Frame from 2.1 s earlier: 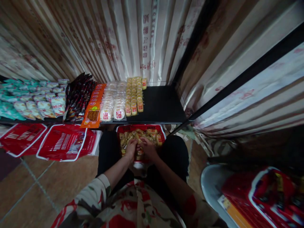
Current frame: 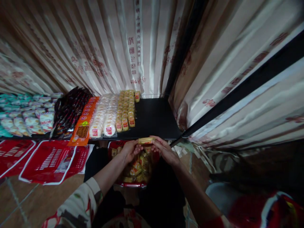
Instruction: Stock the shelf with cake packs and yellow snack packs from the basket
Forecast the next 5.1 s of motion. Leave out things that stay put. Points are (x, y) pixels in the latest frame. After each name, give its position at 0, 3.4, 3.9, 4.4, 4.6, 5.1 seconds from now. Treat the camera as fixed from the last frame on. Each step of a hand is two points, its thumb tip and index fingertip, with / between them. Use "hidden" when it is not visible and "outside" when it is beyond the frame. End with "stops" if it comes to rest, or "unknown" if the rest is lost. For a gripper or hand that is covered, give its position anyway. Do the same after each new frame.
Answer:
yellow cake pack with red label: (146, 141) (137, 97) (137, 97) (135, 99) stops
left hand: (139, 140)/(140, 141) (142, 105)/(140, 106) (142, 106)/(141, 108) (143, 129)/(145, 125) (137, 162)/(141, 160) (135, 182)/(140, 177)
right hand: (152, 141)/(149, 137) (138, 100)/(138, 98) (138, 100)/(140, 97) (144, 113)/(144, 110) (143, 146)/(140, 145) (141, 182)/(139, 181)

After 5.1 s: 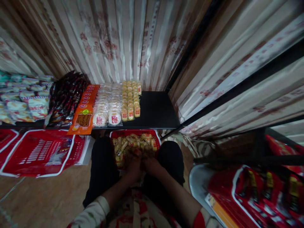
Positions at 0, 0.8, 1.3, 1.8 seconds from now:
yellow cake pack with red label: hidden (131, 150) (140, 147) (151, 141)
left hand: (141, 167)/(144, 163) (130, 152)/(130, 148) (135, 143)/(134, 140) (148, 135)/(149, 132)
right hand: (145, 167)/(143, 166) (137, 155)/(135, 152) (140, 155)/(138, 144) (152, 142)/(148, 140)

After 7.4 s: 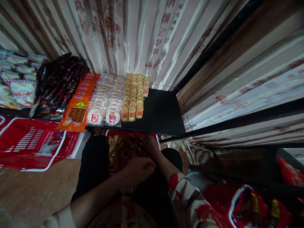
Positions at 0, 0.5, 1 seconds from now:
right hand: (147, 141)/(145, 137) (148, 139)/(145, 135) (147, 147)/(144, 140)

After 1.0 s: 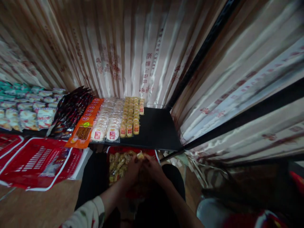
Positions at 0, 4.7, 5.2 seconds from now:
yellow cake pack with red label: (141, 156) (142, 112) (142, 112)
yellow cake pack with red label: hidden (146, 158) (150, 147)
left hand: (143, 160)/(142, 158) (147, 166)/(147, 161) (148, 153)/(149, 145)
right hand: (145, 164)/(142, 156) (145, 161)/(146, 155) (150, 151)/(149, 146)

